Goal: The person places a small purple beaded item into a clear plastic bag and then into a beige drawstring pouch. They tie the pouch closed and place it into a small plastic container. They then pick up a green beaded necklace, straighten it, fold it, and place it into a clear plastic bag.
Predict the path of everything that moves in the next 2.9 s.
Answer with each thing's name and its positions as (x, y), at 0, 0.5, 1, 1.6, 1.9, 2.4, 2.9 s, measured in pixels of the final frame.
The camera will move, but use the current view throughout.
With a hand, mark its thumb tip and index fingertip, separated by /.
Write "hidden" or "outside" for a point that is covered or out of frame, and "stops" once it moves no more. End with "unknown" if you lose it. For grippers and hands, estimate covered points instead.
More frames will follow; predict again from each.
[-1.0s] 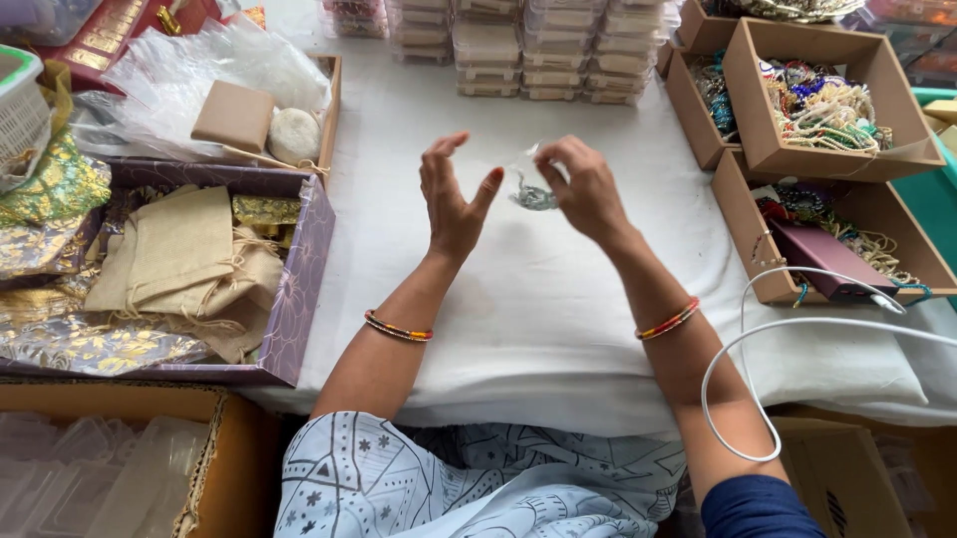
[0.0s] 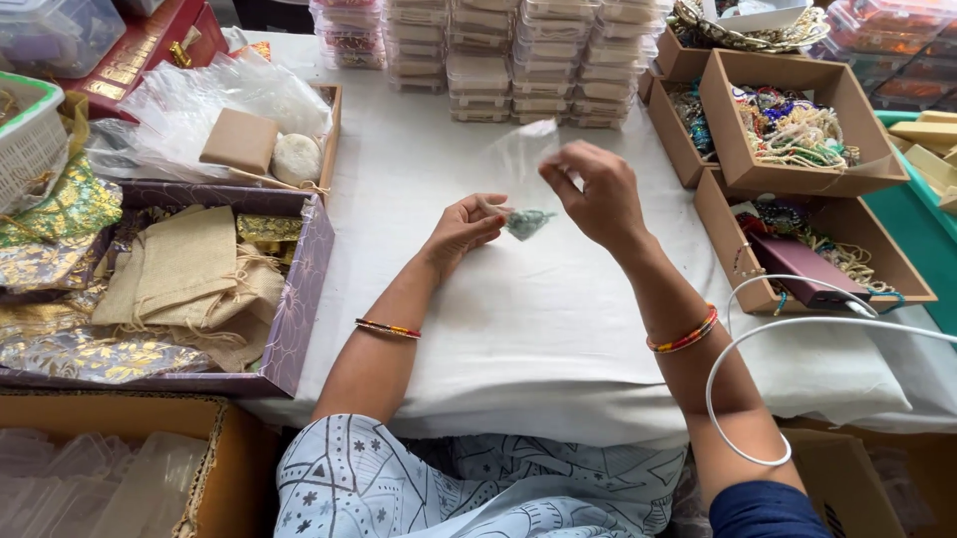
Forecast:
clear plastic bag with green beaded necklace: (523, 187) (515, 200) (526, 206) (531, 216) (530, 191) (528, 200) (539, 225)
left hand: (505, 216)/(504, 198) (501, 215)/(499, 211) (499, 216)/(509, 208) (492, 208)/(502, 196) (469, 212)/(493, 184) (488, 197)/(491, 196) (517, 237)/(510, 212)
right hand: (541, 168)/(545, 168) (555, 188)/(555, 188) (558, 207)/(560, 202) (572, 202)/(568, 197) (579, 204)/(571, 184) (570, 202)/(572, 189) (574, 189)/(577, 197)

